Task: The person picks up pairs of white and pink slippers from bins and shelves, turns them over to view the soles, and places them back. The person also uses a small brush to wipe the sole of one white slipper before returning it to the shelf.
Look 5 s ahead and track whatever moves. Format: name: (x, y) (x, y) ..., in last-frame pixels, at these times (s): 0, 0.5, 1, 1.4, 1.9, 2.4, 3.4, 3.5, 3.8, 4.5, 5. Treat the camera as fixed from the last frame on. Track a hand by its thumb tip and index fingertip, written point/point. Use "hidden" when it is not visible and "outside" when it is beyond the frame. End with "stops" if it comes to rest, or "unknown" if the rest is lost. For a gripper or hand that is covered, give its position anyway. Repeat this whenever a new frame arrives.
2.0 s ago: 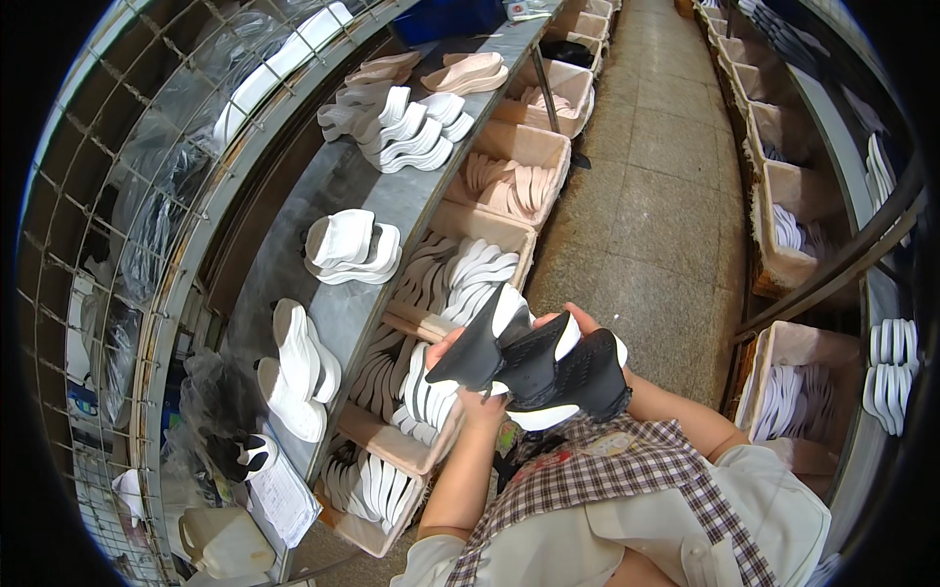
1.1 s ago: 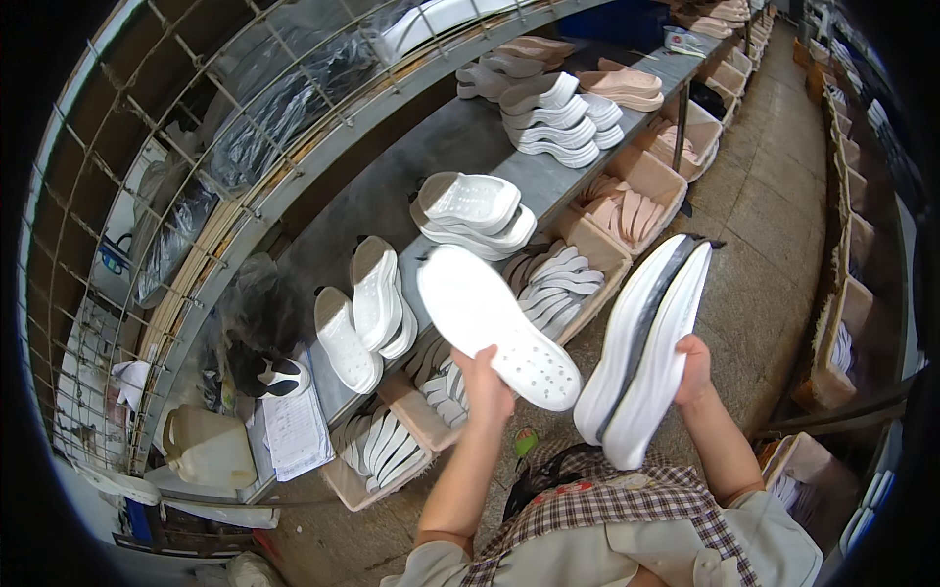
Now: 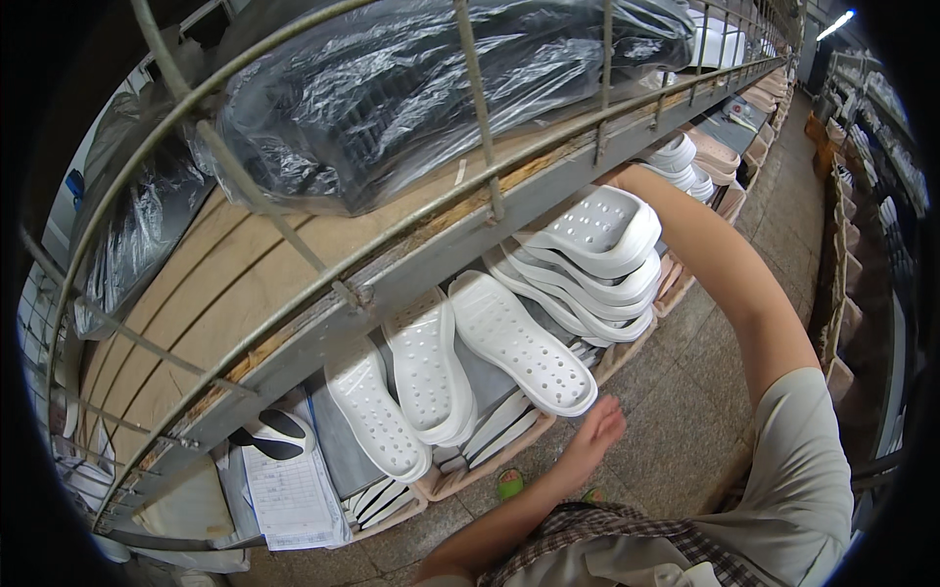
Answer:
pair of white soles with black tread: (595, 238) (646, 273) (689, 473) (507, 487) (425, 425) (461, 455) (530, 453) (529, 453) (524, 456) (515, 454) (508, 454)
stack of white soles with black tread: (576, 293) (613, 329) (639, 484) (481, 448) (437, 388) (474, 414) (549, 412) (548, 412) (540, 411) (534, 411) (528, 409)
left hand: (618, 421)/(611, 395) (603, 360)/(617, 346) (622, 483)/(615, 469) (463, 455)/(460, 451) (417, 383)/(412, 370) (463, 421)/(446, 402) (542, 420)/(513, 399) (541, 420)/(511, 399) (525, 419)/(496, 403) (518, 425)/(489, 403) (514, 427)/(480, 403)
right hand: (562, 185)/(555, 200) (624, 220)/(617, 235) (702, 438)/(674, 445) (538, 460)/(544, 446) (446, 417)/(449, 408) (478, 462)/(485, 442) (550, 466)/(564, 433) (549, 467)/(564, 433) (541, 468)/(560, 434) (531, 462)/(538, 432) (522, 460)/(528, 431)

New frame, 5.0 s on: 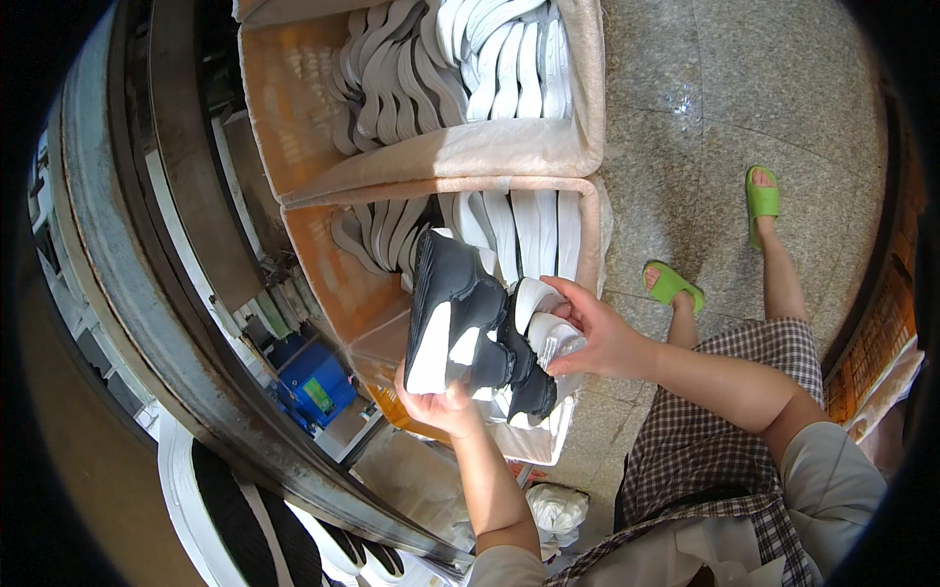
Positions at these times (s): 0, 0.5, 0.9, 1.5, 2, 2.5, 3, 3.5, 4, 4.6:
white sole with black tread: (217, 506) (217, 506) (217, 506) (217, 506) (217, 506) (217, 506) (217, 506) (156, 459) (101, 423) (184, 331)
pair of white soles with black tread: (538, 352) (438, 356) (476, 296) (477, 300) (476, 302) (481, 292) (481, 292) hidden hidden hidden
stack of white soles with black tread: (455, 323) (374, 324) (437, 264) (427, 265) (425, 280) (439, 281) (417, 304) hidden hidden hidden
left hand: (453, 385)/(408, 352) (375, 371)/(348, 354) (436, 287)/(410, 274) (436, 291)/(399, 270) (426, 296)/(403, 281) (436, 304)/(410, 291) (588, 335)/(564, 303) (322, 439)/(222, 428) (172, 406)/(153, 399) (231, 346)/(243, 343)
right hand: (549, 373)/(541, 284) (460, 372)/(458, 305) (491, 330)/(495, 328) (459, 293)/(454, 277) (457, 290)/(459, 262) (552, 400)/(544, 382) (792, 297)/(791, 274) (920, 279)/(915, 242) unknown

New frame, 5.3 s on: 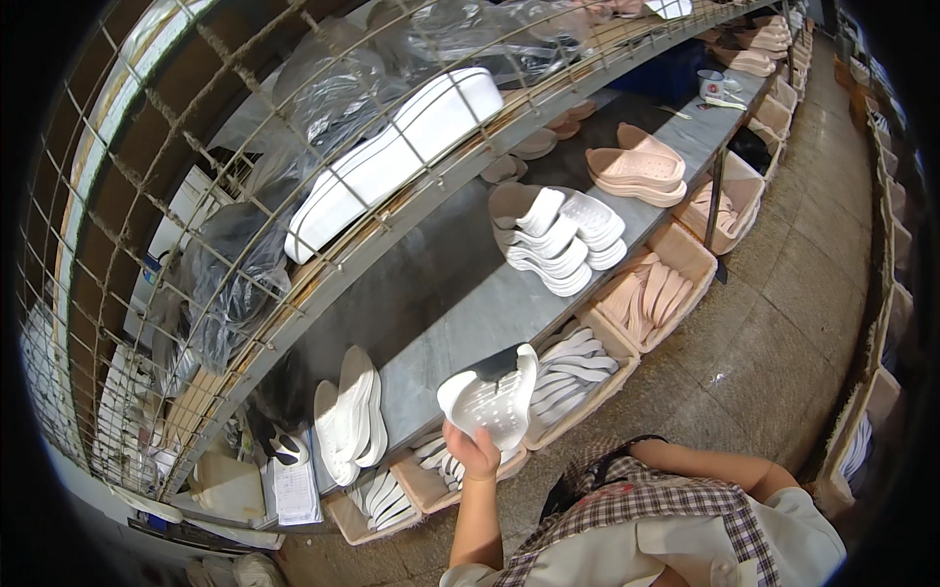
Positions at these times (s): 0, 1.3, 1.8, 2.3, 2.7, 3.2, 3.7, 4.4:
white sole with black tread: (491, 399) (575, 422) (590, 415) (583, 415) (573, 370) (584, 382) (549, 373) (435, 376)
small red brush: hidden (661, 406) (675, 400) (665, 403) (734, 370) (631, 369) (639, 402) hidden
left hand: (483, 424)/(469, 405) (580, 409)/(564, 390) (576, 404)/(559, 391) (564, 411)/(558, 391) (566, 415)/(553, 377) (573, 424)/(563, 384) (543, 417)/(532, 382) (417, 389)/(404, 379)
right hand: (633, 459)/(628, 457) (647, 437)/(638, 400) (646, 434)/(637, 399) (640, 433)/(629, 399) (725, 370)/(689, 353) (599, 358)/(600, 343) (651, 414)/(647, 414) (622, 470)/(614, 465)

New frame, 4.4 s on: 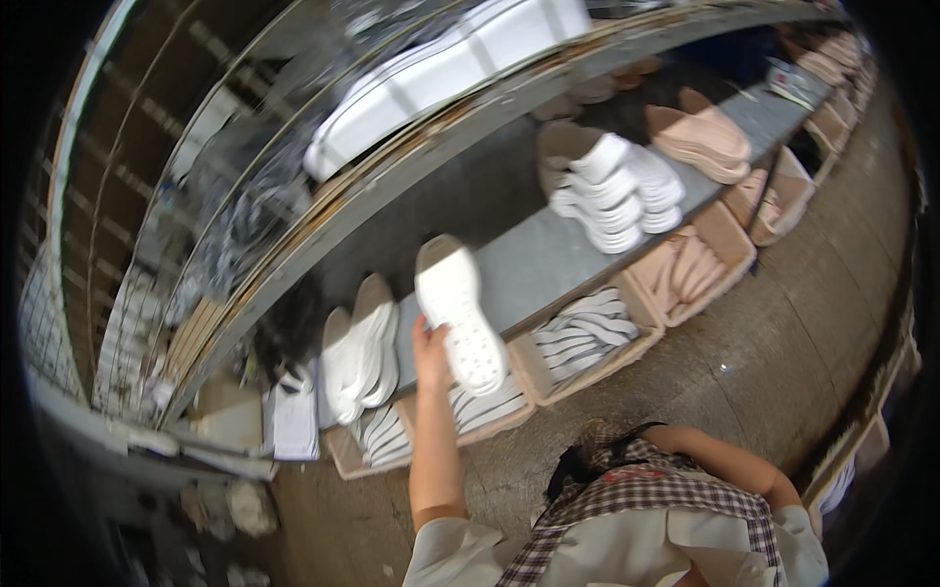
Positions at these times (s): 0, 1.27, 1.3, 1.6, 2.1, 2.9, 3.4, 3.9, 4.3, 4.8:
pair of white soles with grey tread: (590, 91) (590, 91) (590, 91) (590, 91) (590, 91) (576, 81) (546, 81) (538, 68) (645, 61) (775, 328)
left hand: (444, 326)/(430, 313) (265, 384)/(270, 385) (265, 383)/(270, 387) (265, 306)/(252, 303) (501, 115)/(491, 100) (570, 76)/(562, 91) (553, 97)/(548, 96) (527, 67)/(533, 73) (615, 66)/(624, 77) (764, 351)/(751, 314)
right hand: (637, 444)/(630, 437) (591, 431)/(592, 417) (594, 432)/(595, 418) (614, 431)/(614, 420) (743, 416)/(741, 415) (726, 351)/(726, 351) (731, 354)/(731, 355) (738, 360)/(737, 360) (763, 361)/(763, 352) (822, 329)/(805, 298)

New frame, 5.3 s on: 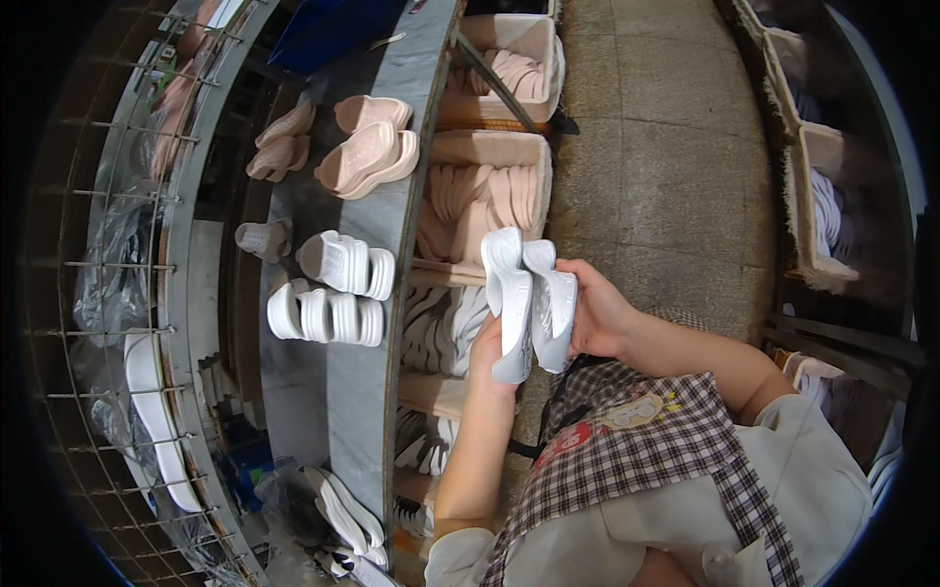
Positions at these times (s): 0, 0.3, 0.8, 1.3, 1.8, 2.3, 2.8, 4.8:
pair of white soles with grey tread: (527, 304) (540, 305) (525, 292) (523, 281) (513, 282) (534, 274) (548, 313) (478, 320)
left hand: (514, 302)/(520, 283) (515, 298)/(533, 286) (514, 302)/(507, 272) (520, 296)/(531, 268) (494, 292)/(513, 263) (526, 313)/(497, 272) (483, 276)/(508, 250) (482, 313)/(495, 280)
right hand: (560, 262)/(525, 283) (569, 262)/(535, 289) (573, 281)/(540, 265) (589, 332)/(572, 257) (586, 352)/(568, 266) (585, 345)/(573, 289) (582, 322)/(562, 244) (584, 382)/(535, 352)

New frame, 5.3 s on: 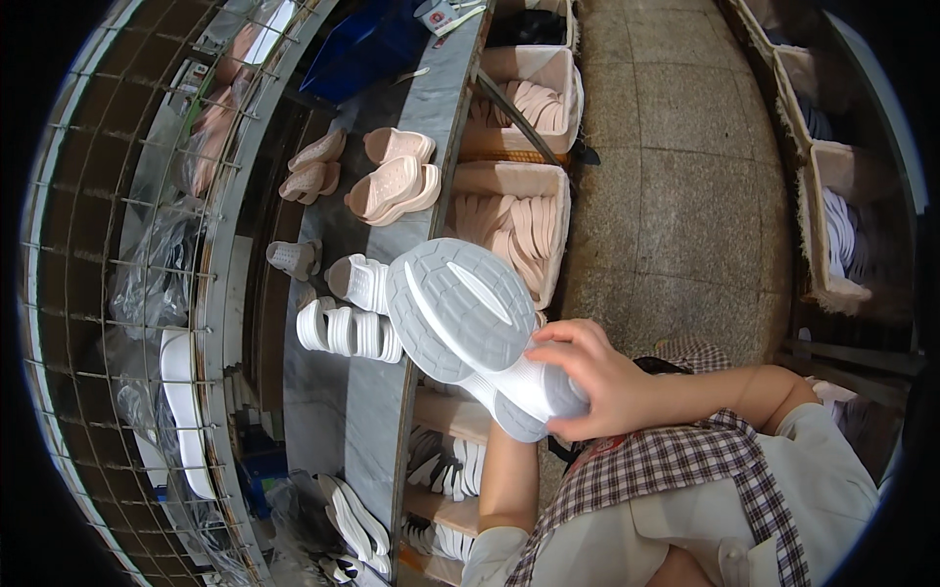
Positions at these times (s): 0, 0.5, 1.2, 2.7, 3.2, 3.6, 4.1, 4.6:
pair of white soles with grey tread: (482, 335) (513, 304) (362, 275) (326, 277) stops
pair of white soles with grey tread: (294, 258) (294, 258) (294, 258) (280, 259) (309, 225) (527, 265) (584, 312) (557, 278)
left hand: (508, 328)/(532, 295) (457, 321)/(486, 279) (355, 383)/(335, 361) (286, 271)/(289, 266) (308, 296)/(313, 270) (489, 272)/(483, 242) (559, 292)/(578, 286) (544, 296)/(512, 261)
right hand: (557, 424)/(535, 346) (642, 301)/(591, 255) (382, 246)/(389, 263) (508, 314)/(510, 310) (420, 242)/(408, 232) (581, 242)/(539, 227) (614, 259)/(576, 287) (599, 293)/(575, 264)

